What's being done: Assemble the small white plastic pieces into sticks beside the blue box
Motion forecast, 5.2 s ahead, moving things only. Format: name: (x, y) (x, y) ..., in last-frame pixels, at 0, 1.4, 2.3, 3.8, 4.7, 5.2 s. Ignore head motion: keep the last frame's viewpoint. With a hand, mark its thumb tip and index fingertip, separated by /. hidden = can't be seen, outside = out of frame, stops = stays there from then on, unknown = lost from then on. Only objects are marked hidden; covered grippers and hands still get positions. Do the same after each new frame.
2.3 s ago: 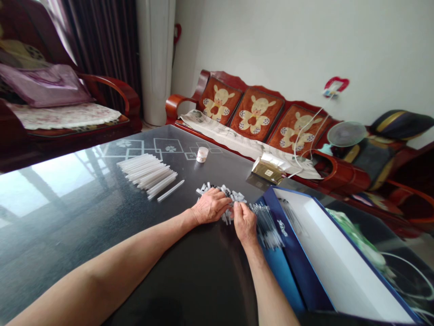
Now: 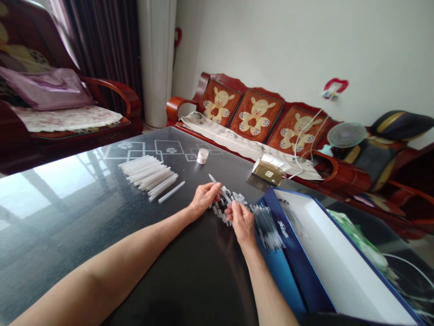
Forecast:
translucent white pen with tip: (220, 188) (228, 202) (226, 204) (249, 189) (328, 235) (305, 221)
left hand: (221, 185)/(222, 192) (228, 204)/(231, 201) (227, 205)/(221, 209) (233, 193)/(235, 190) (229, 196)/(228, 194) (229, 197)/(228, 196)

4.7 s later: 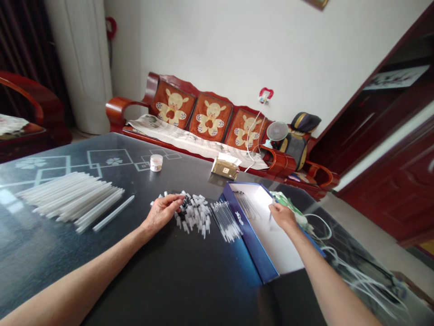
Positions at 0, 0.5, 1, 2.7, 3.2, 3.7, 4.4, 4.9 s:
translucent white pen with tip: (271, 212) (256, 205) hidden hidden hidden hidden hidden hidden
translucent white pen barrel: (114, 213) (114, 213) (114, 213) (114, 213) (127, 208) (138, 203) (185, 209) (180, 204)
right hand: (270, 205)/(271, 210) (254, 193)/(255, 196) unknown

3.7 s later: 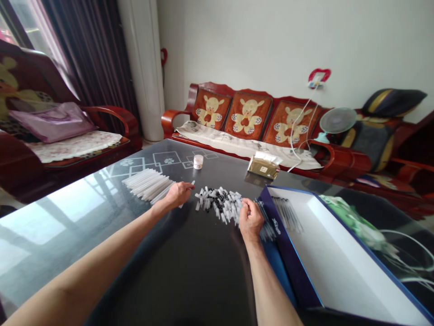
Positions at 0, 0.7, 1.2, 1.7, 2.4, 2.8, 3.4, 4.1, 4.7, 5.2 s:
translucent white pen barrel: (187, 194) (223, 202) (219, 197) (220, 194) (224, 198) (224, 200) (221, 203) (216, 195) stops
thin pen ink refill: hidden hidden hidden (251, 211) (236, 198) (234, 200) (235, 202) hidden hidden hidden
left hand: (191, 191)/(195, 190) (225, 199)/(229, 194) (223, 200)/(225, 196) (222, 199)/(226, 193) (226, 203)/(229, 195) (226, 204)/(230, 197) (226, 205)/(226, 209) (220, 196)/(223, 189) (219, 194)/(221, 189) (222, 197)/(225, 191)
right hand: (247, 205)/(242, 200) (251, 212)/(251, 209) (250, 212)/(249, 214) (253, 210)/(250, 212) (245, 196)/(241, 196) (239, 198)/(236, 198) (249, 197)/(248, 193) (226, 206)/(230, 198) (217, 209)/(222, 201) (250, 212)/(248, 210)

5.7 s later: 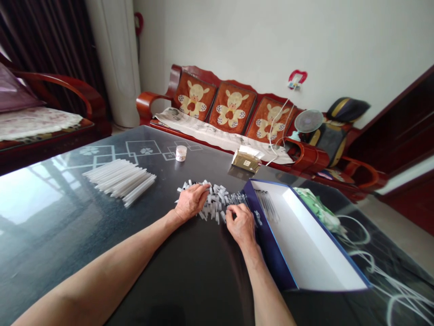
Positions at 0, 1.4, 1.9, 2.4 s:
small plastic pen tip: (228, 209) (214, 191) (215, 193) (214, 195)
right hand: (230, 210)/(228, 210) (219, 192)/(218, 190) (217, 194)/(216, 191) (215, 197)/(215, 192)

